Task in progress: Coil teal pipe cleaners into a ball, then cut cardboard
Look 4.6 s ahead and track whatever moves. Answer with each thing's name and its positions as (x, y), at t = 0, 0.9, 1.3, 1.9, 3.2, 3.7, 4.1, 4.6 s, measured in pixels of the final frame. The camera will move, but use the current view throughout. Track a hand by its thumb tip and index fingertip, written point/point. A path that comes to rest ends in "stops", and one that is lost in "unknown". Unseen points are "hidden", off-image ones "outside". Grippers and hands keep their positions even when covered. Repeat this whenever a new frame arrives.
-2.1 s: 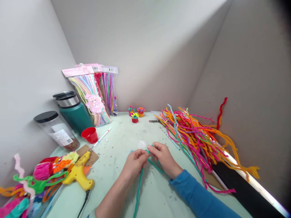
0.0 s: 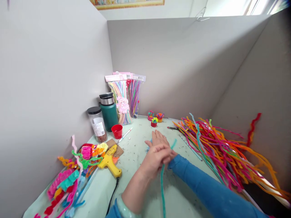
long teal pipe cleaner: (162, 180) (170, 192) (164, 177) (165, 174) (164, 178) (173, 156) (172, 155) (162, 175)
left hand: (174, 151)/(175, 156) (195, 187)/(196, 193) (173, 151)/(174, 155) (172, 151)/(172, 156) (178, 155)/(177, 161) (171, 156)/(173, 157) (170, 155)/(172, 159) (179, 157)/(179, 162)
right hand: (147, 142)/(150, 133) (137, 150)/(140, 138) (178, 141)/(173, 141) (180, 143)/(176, 142) (180, 147)/(180, 152) (174, 150)/(176, 155) (174, 150)/(175, 153) (178, 152)/(177, 154)

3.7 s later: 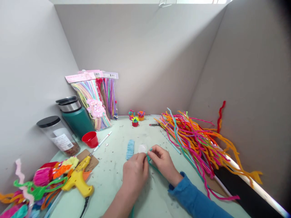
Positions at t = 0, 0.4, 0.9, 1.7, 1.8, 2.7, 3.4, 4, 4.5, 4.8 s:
long teal pipe cleaner: (148, 158) (148, 158) (132, 187) (139, 186) (139, 186) (139, 189) (134, 200) (139, 189) stops
left hand: (147, 159)/(149, 160) (145, 158)/(148, 161) (151, 161)/(151, 166) (151, 161)/(153, 168) (152, 162)/(153, 169) (154, 161)/(155, 168) (153, 158)/(153, 167) (153, 157)/(152, 164) (154, 159)/(154, 165) (153, 156)/(155, 163)
right hand: (149, 152)/(152, 156) (149, 152)/(150, 155) (151, 154)/(151, 156) (155, 152)/(154, 153) (156, 153)/(155, 154) (153, 152)/(155, 154) stops

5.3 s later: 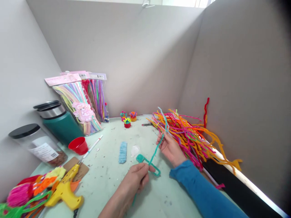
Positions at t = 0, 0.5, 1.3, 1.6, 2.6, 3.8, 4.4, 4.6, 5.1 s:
long teal pipe cleaner: (151, 162) (162, 160) (152, 153) (148, 152) (138, 151) hidden hidden hidden (171, 189)
teal pipe cleaner loop with woven end: (148, 165) (148, 165) (149, 165) (145, 160) (130, 165) (135, 166) (134, 164) (134, 163) (135, 166)
left hand: (151, 164)/(155, 171) (159, 178)/(162, 187) (143, 158)/(140, 163) (140, 156)/(138, 159) (134, 153)/(135, 157) (140, 157)/(140, 155) (136, 154)/(137, 156) (134, 153)/(135, 155) (137, 154)/(138, 158)
right hand: (163, 132)/(163, 134) (172, 128)/(173, 132) (150, 158)/(156, 159) (148, 157)/(151, 161) (139, 151)/(139, 154) (140, 157)/(139, 160) (140, 155)/(140, 155) (139, 154)/(140, 156) (139, 155)/(143, 160)

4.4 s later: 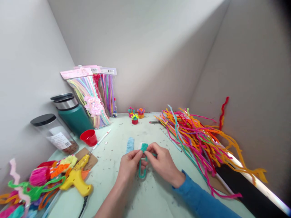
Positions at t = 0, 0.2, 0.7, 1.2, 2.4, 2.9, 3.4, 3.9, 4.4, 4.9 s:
long teal pipe cleaner: hidden hidden (181, 191) (179, 185) (150, 143) (126, 126) (144, 133) (118, 145) (123, 143) (111, 144)
teal pipe cleaner loop with woven end: (143, 161) (143, 160) (144, 163) (145, 163) (136, 153) (144, 163) (142, 157) stops
left hand: (144, 150)/(145, 152) (142, 149)/(143, 152) (145, 151)/(146, 155) (144, 151)/(145, 156) (134, 144)/(137, 147) (141, 153)/(146, 156) (141, 147)/(144, 151) (142, 150)/(146, 151) (144, 150)/(146, 154) (143, 149)/(144, 153)
right hand: (148, 152)/(148, 152) (147, 151)/(148, 153) (147, 152)/(151, 158) (148, 154)/(150, 157) (156, 144)/(153, 145) (150, 154)/(146, 150) (147, 150)/(144, 151) (147, 151)/(144, 152) (148, 150)/(148, 155) (147, 150)/(149, 155)

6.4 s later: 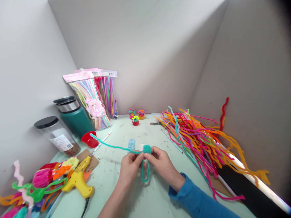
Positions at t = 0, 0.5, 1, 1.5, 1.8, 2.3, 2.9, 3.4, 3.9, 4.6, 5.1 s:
long teal pipe cleaner: (115, 147) (116, 150) (114, 151) (119, 145) (106, 173) (179, 189) (174, 148) (178, 150) (177, 148) (173, 145) (172, 144)
left hand: (146, 152)/(146, 155) (147, 153)/(147, 157) (147, 155)/(149, 161) (146, 153)/(147, 161) (146, 153)/(146, 155) (145, 152)/(145, 156) (142, 149)/(142, 154) (146, 152)/(145, 159) (149, 155)/(148, 158) (145, 151)/(144, 157) (146, 152)/(145, 158)

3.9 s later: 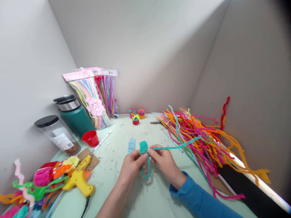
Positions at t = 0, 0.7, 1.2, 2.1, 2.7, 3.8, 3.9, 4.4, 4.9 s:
long teal pipe cleaner: (177, 147) (173, 144) (173, 143) (151, 142) (140, 135) (130, 141) (126, 143) (119, 149) (118, 149)
teal pipe cleaner loop with woven end: (145, 159) (145, 160) (145, 162) (149, 167) (145, 160) stops
left hand: (149, 154)/(148, 158) (145, 150)/(144, 156) (146, 151)/(145, 157) (151, 160)/(153, 162) (148, 153)/(147, 158) (147, 152)/(147, 154) (147, 152)/(146, 155) (144, 149)/(146, 153) (145, 150)/(145, 154)

